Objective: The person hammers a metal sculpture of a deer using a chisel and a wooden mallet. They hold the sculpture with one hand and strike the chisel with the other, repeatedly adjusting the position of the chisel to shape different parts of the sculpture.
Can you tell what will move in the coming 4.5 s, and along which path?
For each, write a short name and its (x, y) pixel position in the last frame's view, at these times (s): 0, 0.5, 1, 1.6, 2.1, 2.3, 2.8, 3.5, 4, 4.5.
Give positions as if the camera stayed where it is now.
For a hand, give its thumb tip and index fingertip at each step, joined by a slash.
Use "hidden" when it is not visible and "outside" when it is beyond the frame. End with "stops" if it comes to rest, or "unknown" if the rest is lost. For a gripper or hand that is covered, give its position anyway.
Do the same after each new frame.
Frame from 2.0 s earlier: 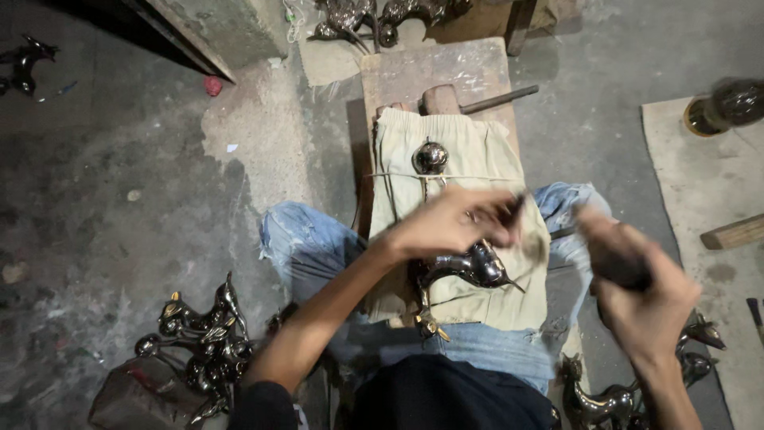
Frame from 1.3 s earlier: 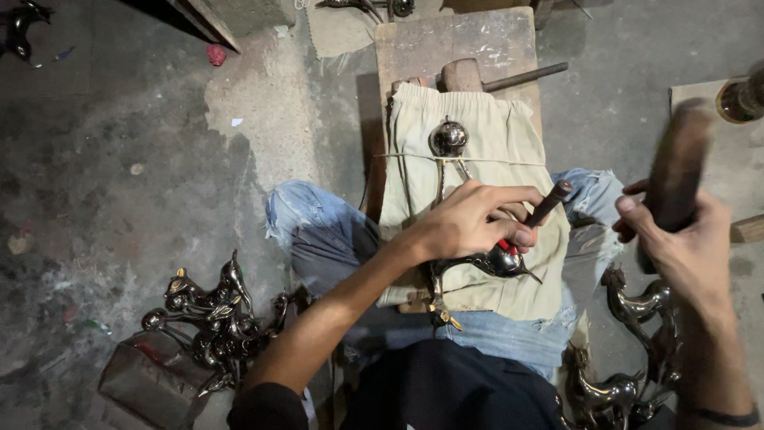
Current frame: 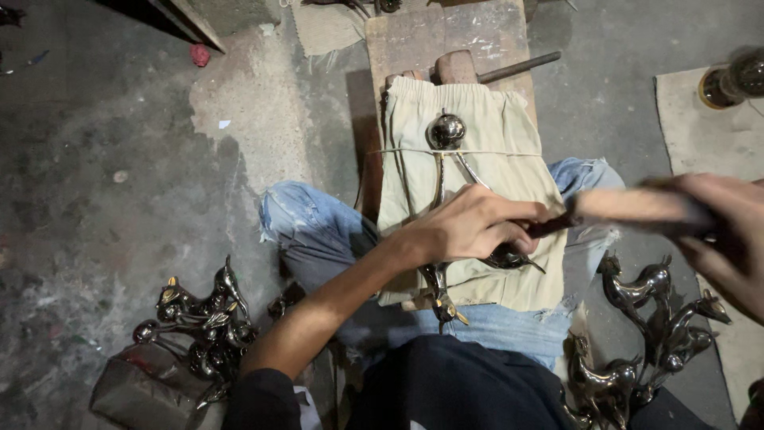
metal chisel with red-wrapped tip: (546, 227) (552, 254) (550, 253) (576, 281) (575, 295) (572, 294) (570, 284) (561, 265) (546, 232) (516, 214)
flat wooden stick mallet: (651, 210) (651, 256) (731, 328) (740, 330) (753, 342) (702, 344) (722, 325) (662, 293) (643, 234) (691, 137)
left hand: (516, 231)/(549, 217) (525, 250)/(558, 251) (533, 250)/(561, 262) (548, 276)/(580, 286) (548, 286)/(590, 295) (545, 288)/(580, 303) (541, 277)/(580, 286) (528, 258)/(567, 263) (511, 232)/(548, 229) (500, 218)/(519, 205)
right hand: (682, 238)/(658, 189) (693, 286)/(692, 240) (683, 310)/(715, 285) (663, 313)/(690, 288) (709, 320)/(706, 309) (672, 318)/(697, 304) (665, 303)/(707, 280) (671, 279)/(678, 249) (662, 259)/(646, 205) (626, 191)/(626, 150)

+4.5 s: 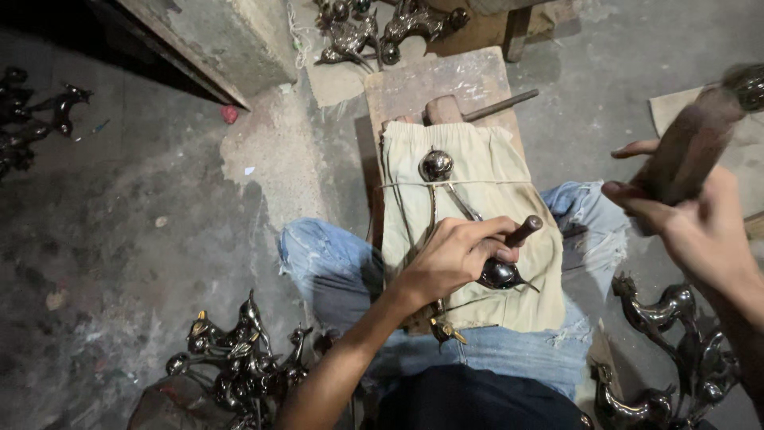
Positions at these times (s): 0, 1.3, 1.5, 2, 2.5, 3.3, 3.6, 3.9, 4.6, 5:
metal chisel with red-wrapped tip: (516, 239) (465, 225) (461, 227) (461, 228) (461, 228) (463, 220) (464, 224) (464, 225) (460, 219) (521, 239)
flat wooden stick mallet: (683, 155) (520, 126) (517, 102) (512, 116) (509, 148) (477, 134) (476, 165) (452, 111) (499, 124) (641, 208)
left hand: (500, 244)/(518, 230) (473, 239)/(472, 231) (477, 239)/(469, 230) (477, 238)/(465, 235) (479, 239)/(465, 237) (485, 234)/(472, 223) (487, 236)/(475, 224) (486, 236)/(475, 225) (484, 234)/(475, 219) (509, 256)/(527, 246)
right hand: (627, 211)/(621, 171) (533, 162)/(514, 131) (517, 149)/(511, 103) (538, 145)/(528, 104) (543, 144)/(509, 107) (520, 157)/(476, 127) (523, 157)/(488, 137) (510, 141)/(479, 120) (536, 160)/(511, 111) (604, 232)/(619, 206)

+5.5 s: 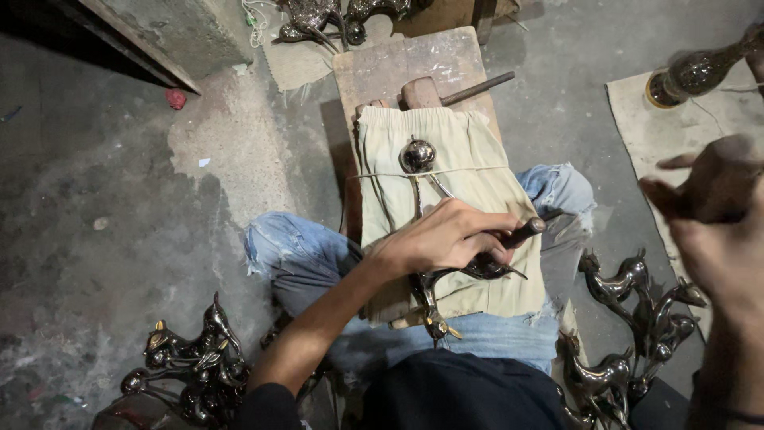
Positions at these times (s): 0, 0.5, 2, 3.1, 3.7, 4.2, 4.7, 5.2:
metal chisel with red-wrapped tip: (516, 236) (520, 251) (466, 211) (468, 222) (467, 216) (471, 213) (486, 214) (497, 213)
flat wooden stick mallet: (720, 179) (702, 217) (553, 129) (523, 77) (512, 119) (515, 119) (586, 65) (590, 117)
left hand: (486, 240)/(518, 228) (491, 250)/(529, 243) (479, 226)/(472, 215) (479, 233)/(469, 232) (484, 228)/(475, 223) (486, 229)/(477, 220) (490, 229)/(486, 203) (497, 230)/(504, 204)
right hand: (661, 205)/(672, 185) (634, 212)/(651, 160) (557, 145)/(564, 117) (521, 133)/(495, 106) (537, 126)/(530, 92) (542, 134)/(537, 107) (551, 126)/(552, 77) (561, 162)/(561, 137)

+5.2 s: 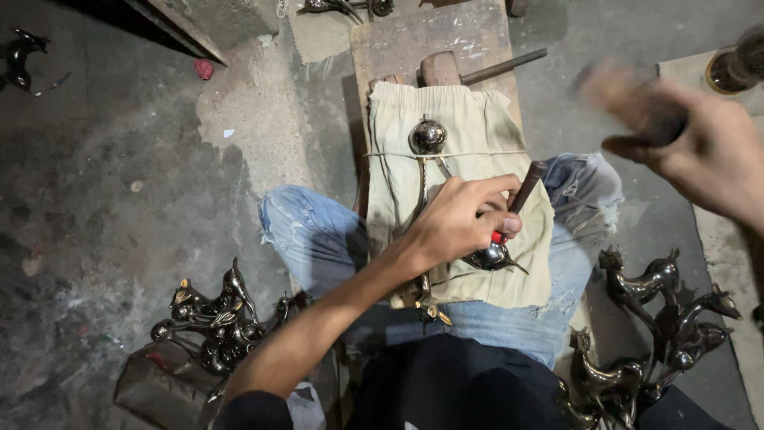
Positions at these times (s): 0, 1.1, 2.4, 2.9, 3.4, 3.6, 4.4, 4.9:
metal chisel with red-wrapped tip: (518, 202) (553, 218) (566, 249) (565, 260) (579, 191) (563, 238) (564, 257) (556, 228)
flat wooden stick mallet: (633, 105) (661, 196) (684, 256) (656, 281) (667, 274) (651, 269) (713, 279) (625, 228)
left hand: (516, 219)/(526, 193) (534, 237)/(556, 202) (541, 250)/(578, 241) (542, 259)/(573, 262) (562, 225)/(585, 203) (539, 260)/(571, 243) (535, 258)/(567, 257) (524, 242)/(547, 232)
right hand: (594, 152)/(598, 125) (627, 216)/(641, 191) (640, 249)/(662, 237) (647, 262)/(672, 248) (615, 255)/(633, 247) (607, 258)/(616, 257) (636, 268)/(658, 252) (624, 239)/(627, 211)

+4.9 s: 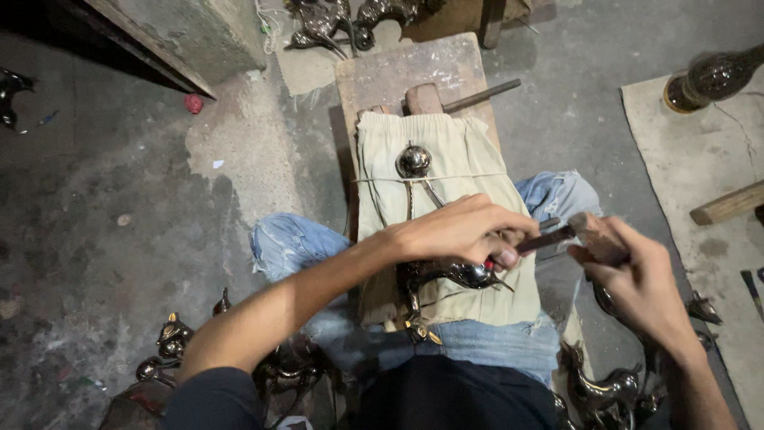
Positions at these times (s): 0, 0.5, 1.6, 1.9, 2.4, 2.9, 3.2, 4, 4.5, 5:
metal chisel with red-wrapped tip: (535, 244) (472, 199) (482, 223) (490, 226) (515, 237) (529, 250) (533, 256) (539, 281) (519, 249) (490, 227)
flat wooden stick mallet: (599, 240) (659, 195) (547, 153) (565, 187) (593, 217) (629, 245) (629, 260) (700, 321) (633, 284) (617, 211)
left hand: (506, 258)/(527, 248) (484, 222)/(485, 197) (475, 243)/(486, 230) (480, 245)/(492, 222) (496, 250)/(518, 230) (501, 249)/(543, 243) (508, 257)/(547, 248) (511, 278)/(548, 280) (511, 253)/(546, 252) (480, 237)/(494, 220)
right hand: (599, 250)/(599, 224) (606, 216)/(634, 167) (581, 187)/(560, 139) (586, 212)/(554, 156) (594, 238)/(584, 169) (633, 273)/(633, 220) (629, 288)/(653, 219) (674, 284)/(680, 303) (600, 299)/(630, 256) (587, 237)/(609, 192)

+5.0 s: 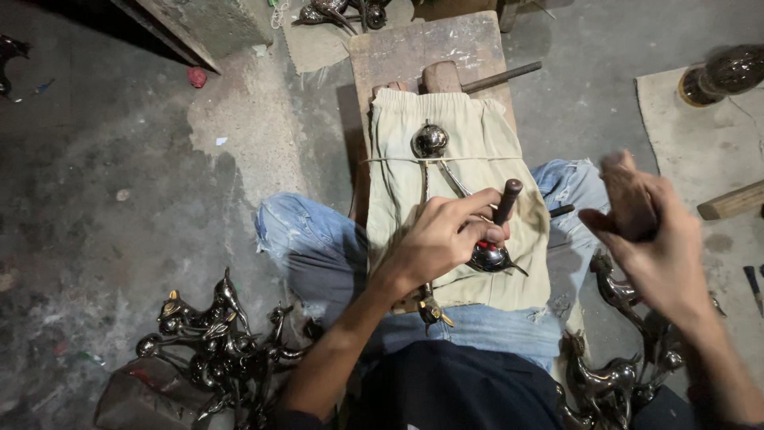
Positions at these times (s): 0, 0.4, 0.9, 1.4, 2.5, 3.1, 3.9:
metal chisel with red-wrapped tip: (501, 213) (495, 212) (486, 220) (478, 225) (464, 231) (459, 226) (458, 223)
flat wooden stick mallet: (629, 201) (647, 118) (563, 173) (546, 175) (523, 137) (507, 119) (500, 161)
left hand: (491, 222)/(505, 206) (486, 224)/(495, 207) (477, 228)/(486, 218) (474, 229)/(477, 229) (480, 243)/(473, 234) (474, 239)/(465, 233) (478, 240)/(461, 233)
right hand: (596, 227)/(622, 182) (591, 173)/(621, 128) (590, 197)/(555, 150) (591, 187)/(539, 145) (545, 170)/(520, 109) (550, 156)/(502, 107) (553, 166)/(501, 121)

